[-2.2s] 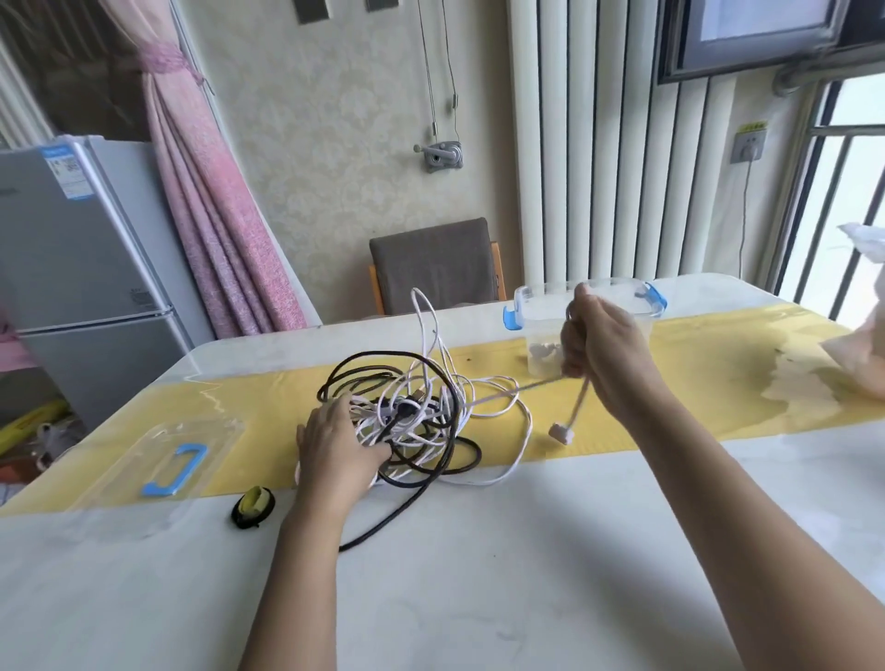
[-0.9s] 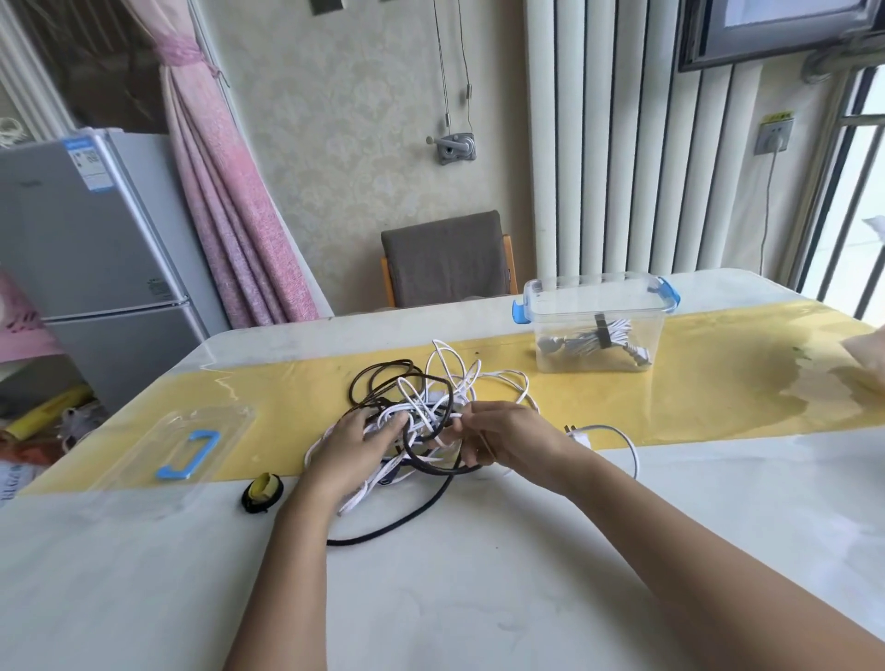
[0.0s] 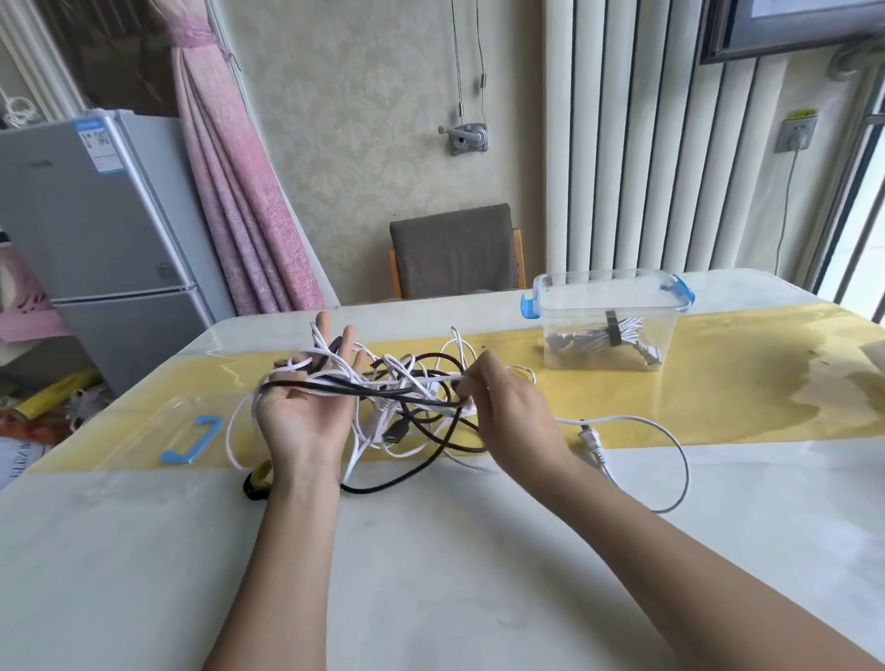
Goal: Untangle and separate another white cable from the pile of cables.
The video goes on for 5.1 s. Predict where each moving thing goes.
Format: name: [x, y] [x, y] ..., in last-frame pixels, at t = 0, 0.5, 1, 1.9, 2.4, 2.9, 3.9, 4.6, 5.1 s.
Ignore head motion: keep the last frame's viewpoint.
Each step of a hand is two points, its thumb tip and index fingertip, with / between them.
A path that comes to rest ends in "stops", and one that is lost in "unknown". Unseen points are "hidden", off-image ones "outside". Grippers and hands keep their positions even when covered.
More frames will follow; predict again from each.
white power cable: [560, 421] [596, 330] [499, 434] [616, 433] [518, 357] [564, 374] [570, 305] [544, 362] [583, 320]
tangle of black and white cables: [387, 394] [445, 413] [437, 440] [440, 446] [396, 342] [410, 388] [405, 381] [411, 391] [418, 394]
left hand: [319, 361]/[310, 358] [336, 419]/[352, 408] [465, 391]/[428, 396] [467, 425]/[450, 420] [355, 354]/[358, 334] [367, 399]/[380, 405] [466, 383]/[448, 364] [464, 405]/[434, 403] [442, 407]/[423, 404]
right hand: [480, 377]/[476, 382] [632, 328]/[618, 322] [510, 434]/[506, 443] [507, 441]/[511, 452] [538, 353]/[535, 365] [579, 419]/[562, 401] [587, 302]/[571, 314] [532, 339]/[524, 353] [618, 308]/[611, 335]

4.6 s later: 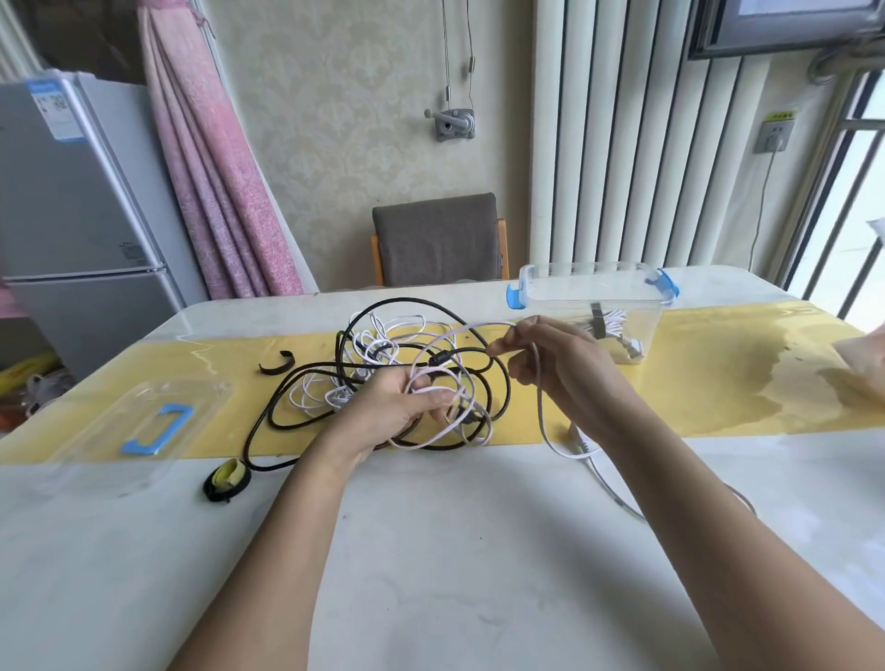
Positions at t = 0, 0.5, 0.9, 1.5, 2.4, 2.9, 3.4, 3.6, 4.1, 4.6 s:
white power cable: [532, 353] [573, 310] [456, 414] [491, 349] [554, 398] [585, 348] [595, 277] [569, 358] [591, 386] [611, 387]
tangle of black and white cables: [394, 380] [402, 383] [381, 383] [383, 383] [402, 384] [388, 373] [415, 396] stops
left hand: [449, 395]/[418, 393] [427, 397]/[407, 394] [439, 441]/[444, 448] [407, 428]/[449, 450] [422, 412]/[416, 423] [455, 446]/[453, 449] [394, 386]/[389, 377] [396, 380]/[402, 372] [422, 386]/[414, 384] [455, 405]/[444, 400]
right hand: [520, 328]/[513, 343] [607, 299]/[600, 326] [519, 398]/[441, 348] [490, 350]/[480, 368] [628, 383]/[622, 345] [458, 387]/[467, 417] [638, 265]/[614, 288] [627, 355]/[599, 335] [466, 396]/[481, 433] [486, 361]/[492, 379]

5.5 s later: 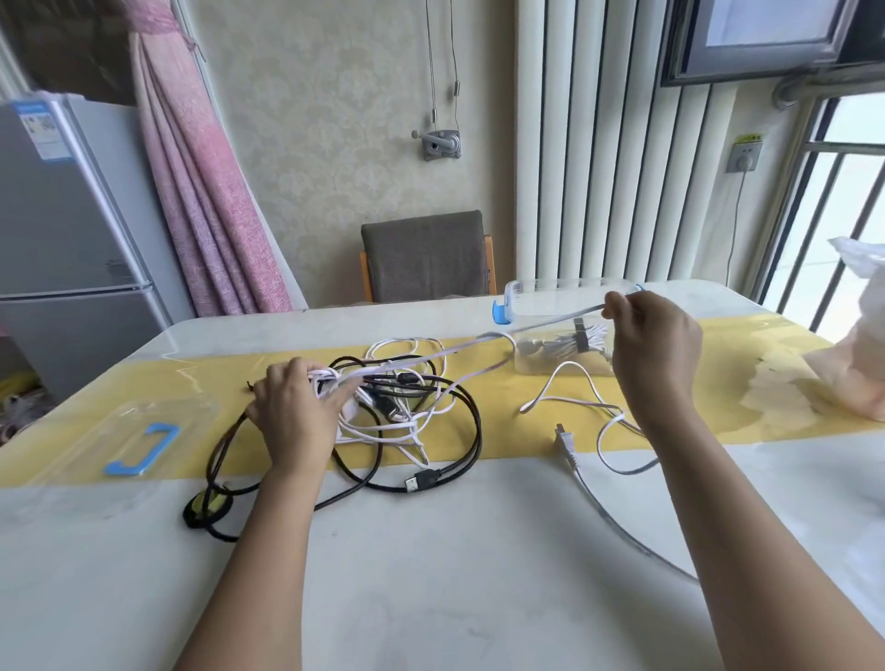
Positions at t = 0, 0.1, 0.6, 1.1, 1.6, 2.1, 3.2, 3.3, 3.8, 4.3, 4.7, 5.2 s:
white power cable: [581, 315] [589, 360] [556, 368] [585, 411] [590, 419] [577, 388] [505, 365] [498, 368] [594, 391] [563, 392] [528, 395] [594, 408]
tangle of black and white cables: [380, 412] [380, 415] [390, 411] [371, 397] [343, 389] [348, 396] [336, 422] [336, 422] [347, 423] [363, 426] [336, 427] [335, 428]
left hand: [350, 383]/[315, 375] [362, 397]/[329, 385] [365, 379]/[354, 373] [347, 358]/[331, 365] [278, 353]/[269, 353] [304, 361]/[283, 361] [486, 401]/[486, 333] [502, 400]/[511, 364] [235, 347]/[242, 346] [322, 376]/[318, 318] [422, 405]/[421, 399] [431, 366]/[440, 405]
right hand: [618, 294]/[608, 320] [623, 332]/[622, 353] [536, 414]/[521, 427] [428, 400]/[417, 422] [470, 443]/[468, 428] [456, 371]/[468, 418] [523, 350]/[554, 391] [519, 356]/[542, 406] [600, 287]/[626, 336] [605, 381]/[601, 389] [552, 398]/[527, 369] [508, 413]/[501, 417]

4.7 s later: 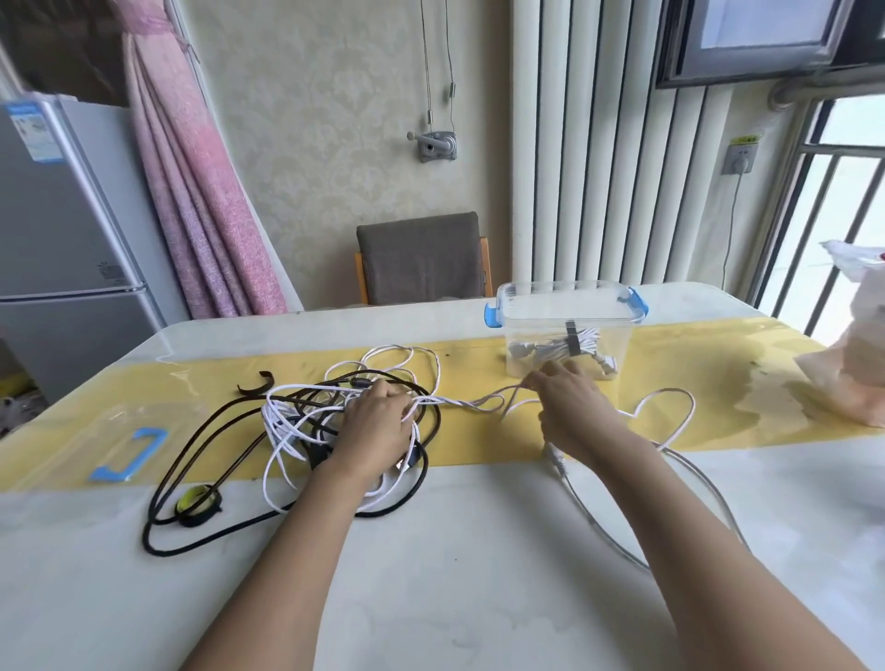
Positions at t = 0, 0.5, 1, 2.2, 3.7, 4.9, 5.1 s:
white power cable: [519, 398] [583, 413] [581, 409] [564, 373] [509, 369] [562, 394] [635, 419]
tangle of black and white cables: [325, 432] [320, 433] [338, 460] stops
left hand: [412, 408]/[411, 402] [417, 370]/[429, 409] [460, 379]/[436, 385] [304, 402]/[314, 382] [449, 397]/[443, 453] [380, 355]/[391, 377] [430, 383]/[411, 425]
right hand: [542, 402]/[517, 373] [498, 417]/[491, 421] [444, 390]/[446, 408] [597, 308]/[580, 329] [512, 319]/[524, 359] [602, 371]/[586, 328] [459, 411]/[428, 384]

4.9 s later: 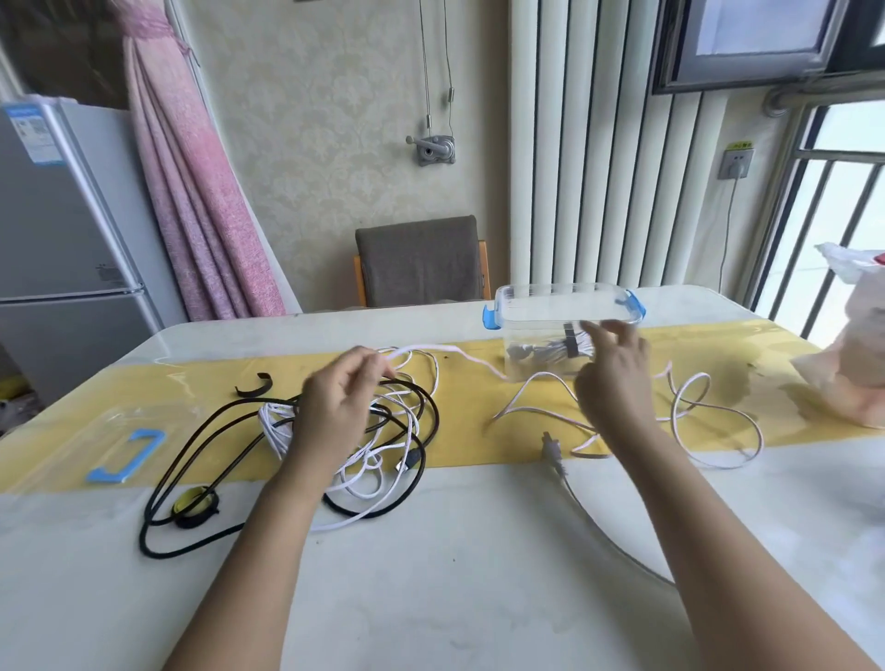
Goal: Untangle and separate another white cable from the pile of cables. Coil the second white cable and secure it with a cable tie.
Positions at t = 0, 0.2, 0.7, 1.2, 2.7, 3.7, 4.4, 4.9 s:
white power cable: [560, 394] [633, 419] [571, 390] [617, 422] [571, 404] [648, 435] [627, 437] [628, 439]
left hand: [379, 354]/[390, 377] [429, 383]/[409, 425] [397, 387]/[364, 419] [432, 383]/[435, 387] [511, 438]/[503, 446] [464, 386]/[471, 388] [394, 355]/[422, 336] [399, 367]/[429, 372]
right hand: [600, 372]/[584, 330] [458, 411]/[427, 384] [607, 309]/[588, 333] [435, 395]/[444, 394] [523, 338]/[518, 357] [498, 402]/[474, 364] [441, 478]/[429, 472] [447, 482]/[457, 484]

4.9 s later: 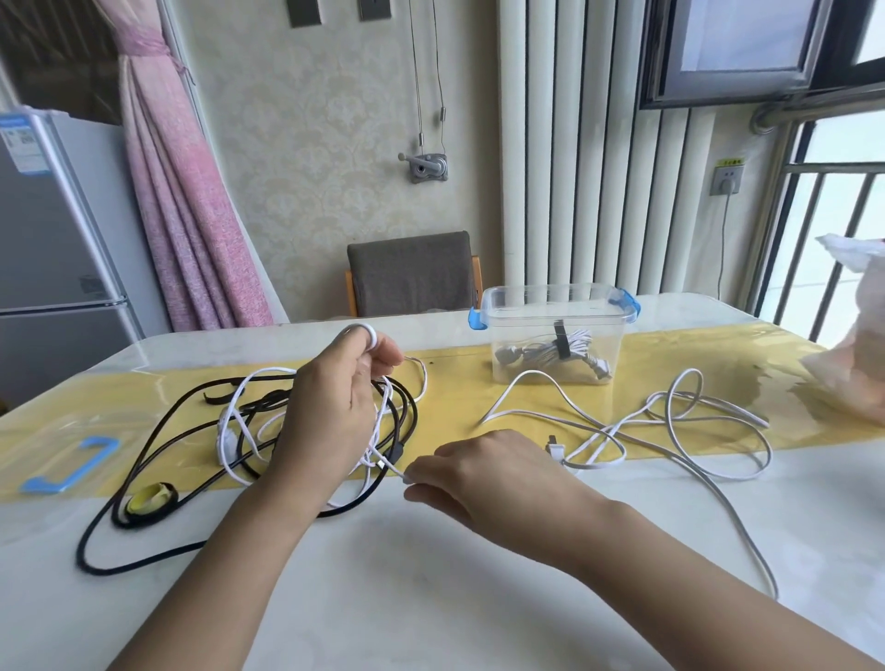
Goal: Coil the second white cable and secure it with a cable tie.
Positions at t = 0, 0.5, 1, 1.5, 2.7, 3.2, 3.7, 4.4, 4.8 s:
white power cable: [622, 429] [624, 428] [623, 430] [514, 394] [592, 437] [450, 412] [435, 390] [400, 453] [410, 421]
left hand: [362, 351]/[397, 358] [382, 352]/[422, 332] [467, 428]/[476, 478] [457, 403]/[492, 408] [419, 398]/[440, 408] [450, 399]/[463, 469] [424, 366]/[431, 354] [370, 340]/[396, 347] [417, 405]/[427, 425]
right hand: [415, 483]/[429, 488] [397, 519]/[432, 527] [437, 423]/[447, 428] [519, 352]/[517, 360] [428, 484]/[443, 494] [496, 362]/[490, 362] [518, 399]/[478, 381] [440, 476]/[413, 476] [470, 462]/[461, 480]

